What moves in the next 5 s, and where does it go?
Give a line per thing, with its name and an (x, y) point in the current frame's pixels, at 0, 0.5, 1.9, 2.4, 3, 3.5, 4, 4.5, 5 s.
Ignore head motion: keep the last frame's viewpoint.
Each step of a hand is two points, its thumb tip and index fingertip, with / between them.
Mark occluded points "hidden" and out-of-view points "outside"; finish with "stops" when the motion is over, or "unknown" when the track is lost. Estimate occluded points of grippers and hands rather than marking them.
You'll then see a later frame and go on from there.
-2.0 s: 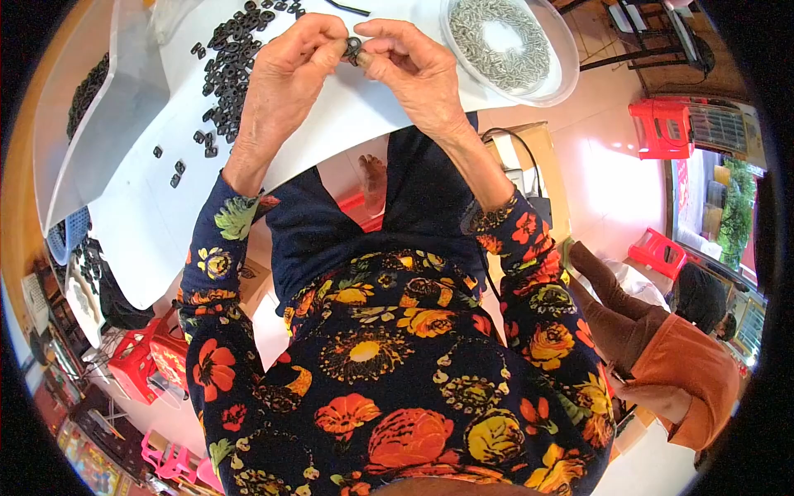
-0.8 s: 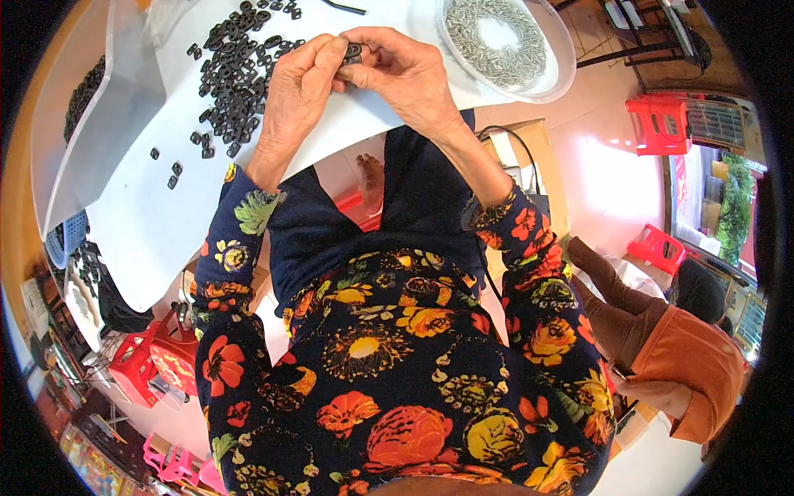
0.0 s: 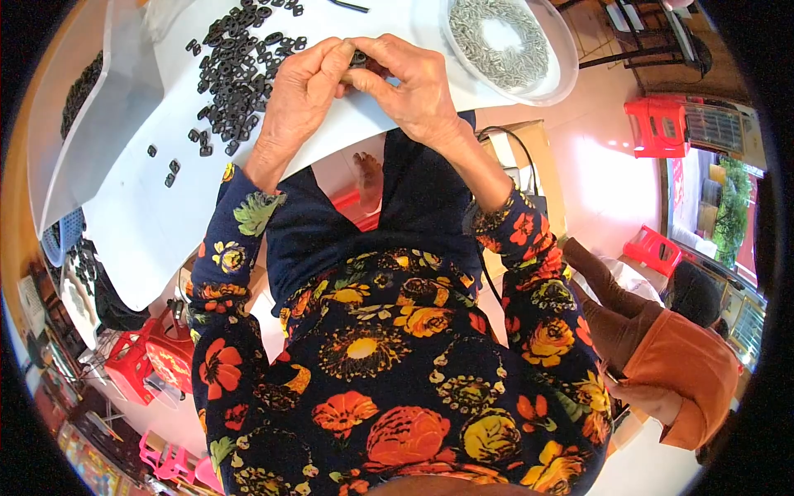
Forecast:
black oval cord-lock shell: hidden hidden (283, 34) (321, 56) (333, 66) (329, 61) (333, 72) (333, 76) (339, 62)
left hand: (350, 47)/(356, 67) (353, 50)/(354, 70) (317, 80)/(339, 110) (323, 70)/(326, 69) (315, 68)/(329, 68) (311, 59)/(332, 66) (327, 83)/(328, 72) (322, 86)/(321, 67) (329, 61)/(336, 64)
right hand: (349, 77)/(351, 47) (354, 72)/(354, 51) (294, 25)/(285, 22) (326, 48)/(319, 41) (343, 54)/(336, 61) (349, 42)/(335, 52) (345, 72)/(335, 64) (344, 85)/(336, 74) (346, 74)/(343, 71)

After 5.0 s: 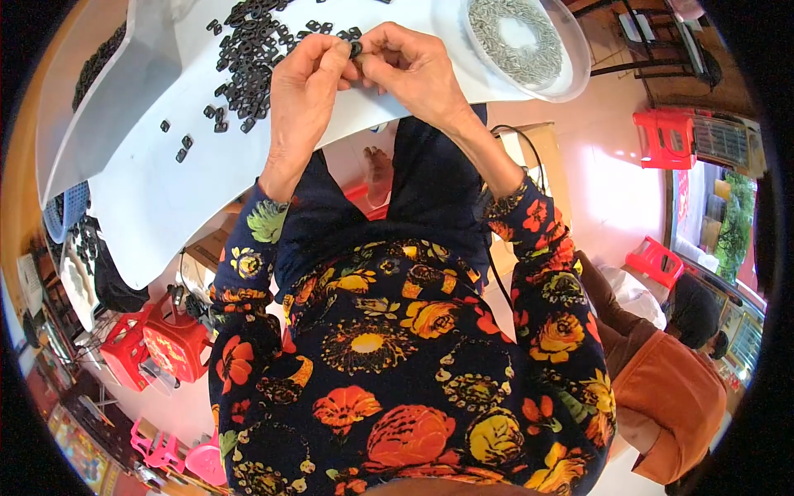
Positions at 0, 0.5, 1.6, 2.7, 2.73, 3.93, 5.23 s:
black oval cord-lock shell: (355, 50) (345, 52) (314, 68) stops
small black cord-lock plunger: hidden hidden (331, 30) (349, 60) (352, 61) (362, 58) (366, 71)
left hand: (346, 48)/(352, 52) (337, 62)/(337, 47) (327, 88)/(328, 78) (336, 64)/(351, 68) (337, 64)/(353, 68) (353, 64)/(371, 72) (362, 73)/(365, 95)
right hand: (362, 62)/(358, 59) (366, 54)/(353, 47) (340, 21)/(338, 13) (355, 51)/(354, 56) (354, 49)/(353, 54) (383, 45)/(383, 42) (498, 24)/(501, 24)

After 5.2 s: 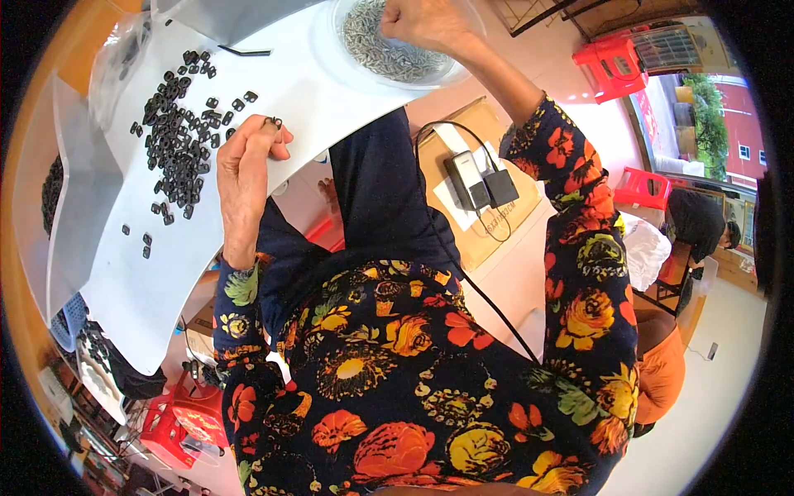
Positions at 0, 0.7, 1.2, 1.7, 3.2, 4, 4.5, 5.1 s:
black oval cord-lock shell: (222, 143) (222, 143) (222, 143) (222, 143) (222, 143) (237, 127) (295, 51) (281, 69)
small black cord-lock plunger: (274, 123) (275, 116) (275, 124) (281, 122) (275, 120) (269, 107) (281, 84) (277, 108)
small metal spring: hidden (289, 83) (281, 108) (280, 115) hidden hidden hidden hidden
left hand: (271, 126)/(281, 145) (264, 127)/(282, 135) (261, 130)/(277, 145) (272, 128)/(288, 137) (271, 130)/(283, 135) (241, 134)/(234, 128) (240, 118)/(240, 106) (302, 62)/(294, 50)
right hand: (392, 22)/(396, 21) (296, 75)/(293, 76) (283, 104)/(268, 92) (280, 110)/(269, 92) (273, 106)/(274, 113) (273, 106)/(268, 101) (285, 89)/(276, 86) (285, 108)/(280, 103)

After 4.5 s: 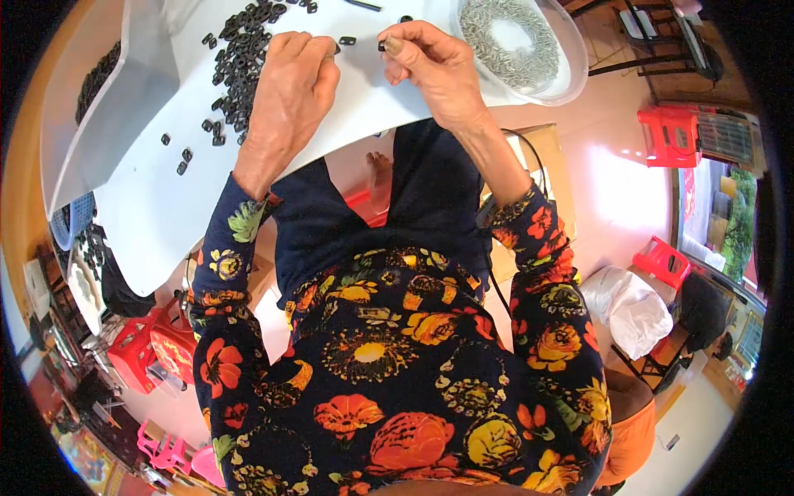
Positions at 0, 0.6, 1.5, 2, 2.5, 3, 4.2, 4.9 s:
black oval cord-lock shell: (406, 20) (387, 32) (359, 53) (356, 42) (359, 51) (363, 57) (372, 40) (373, 42)
small black cord-lock plunger: (382, 46) (372, 67) (372, 54) (370, 60) (378, 51) (372, 55) stops
left hand: (326, 65)/(331, 54) (400, 33)/(395, 19) (347, 59)/(360, 60) (338, 42)/(360, 49) (351, 61)/(355, 57) (354, 62)/(362, 52) (354, 33)/(360, 30) (362, 37)/(365, 58)
right hand: (384, 53)/(376, 46) (380, 70)/(376, 64) (381, 55)/(372, 48) (379, 61)/(372, 41) (388, 52)/(383, 35) (382, 54)/(375, 40) (384, 51)/(381, 28) (380, 55)/(375, 29)

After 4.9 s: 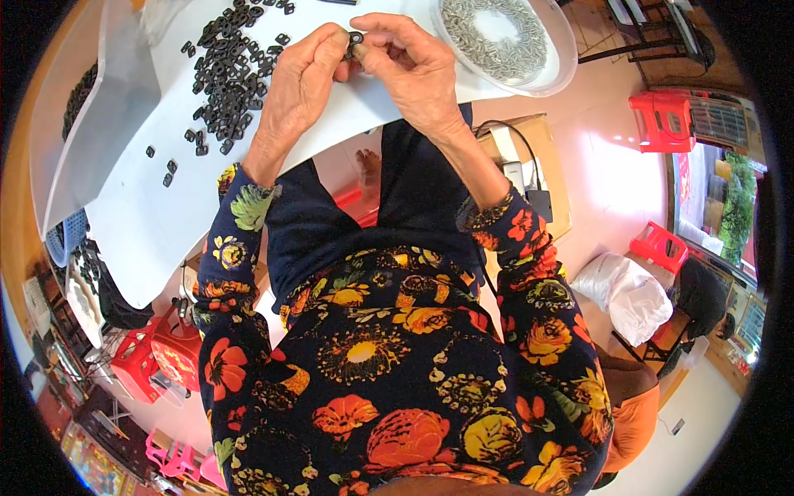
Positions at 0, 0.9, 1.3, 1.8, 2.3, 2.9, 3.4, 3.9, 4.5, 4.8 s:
left hand: (343, 34)/(348, 55) (343, 35)/(345, 59) (336, 34)/(352, 54) (338, 39)/(353, 48) (343, 43)/(353, 58) (343, 39)/(353, 59) (318, 74)/(332, 102) (330, 74)/(345, 100) stops
right hand: (363, 51)/(356, 25) (346, 63)/(348, 27) (344, 68)/(344, 30) (343, 65)/(342, 31) (347, 62)/(344, 38) (350, 58)/(342, 35) unknown

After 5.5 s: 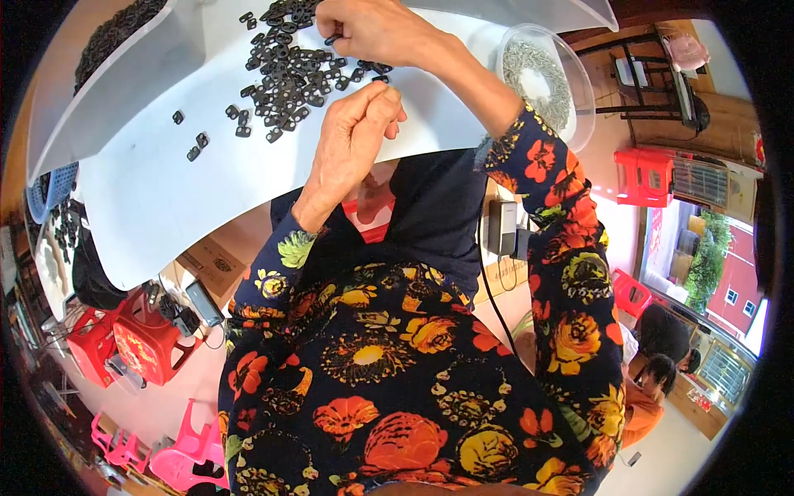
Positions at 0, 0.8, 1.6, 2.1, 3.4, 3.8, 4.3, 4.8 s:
black oval cord-lock shell: (333, 40) (374, 75) (382, 85) (400, 48) (394, 51) stops
small black cord-lock plunger: hidden hidden hidden hidden (387, 67) (384, 66) (381, 73) (367, 77)
left hand: (392, 95)/(394, 116) (356, 75)/(369, 73) (367, 70)/(383, 73) (365, 77)/(378, 74) (389, 77)/(390, 79) (382, 71)/(387, 77) (372, 74)/(384, 73) (360, 77)/(369, 77)
right hand: (344, 42)/(336, 34) (387, 69)/(374, 72) (395, 77)/(382, 66) (406, 49)/(399, 39) (396, 66)/(392, 60) (398, 72)/(393, 64) (407, 71)/(398, 70) (534, 75)/(530, 69)

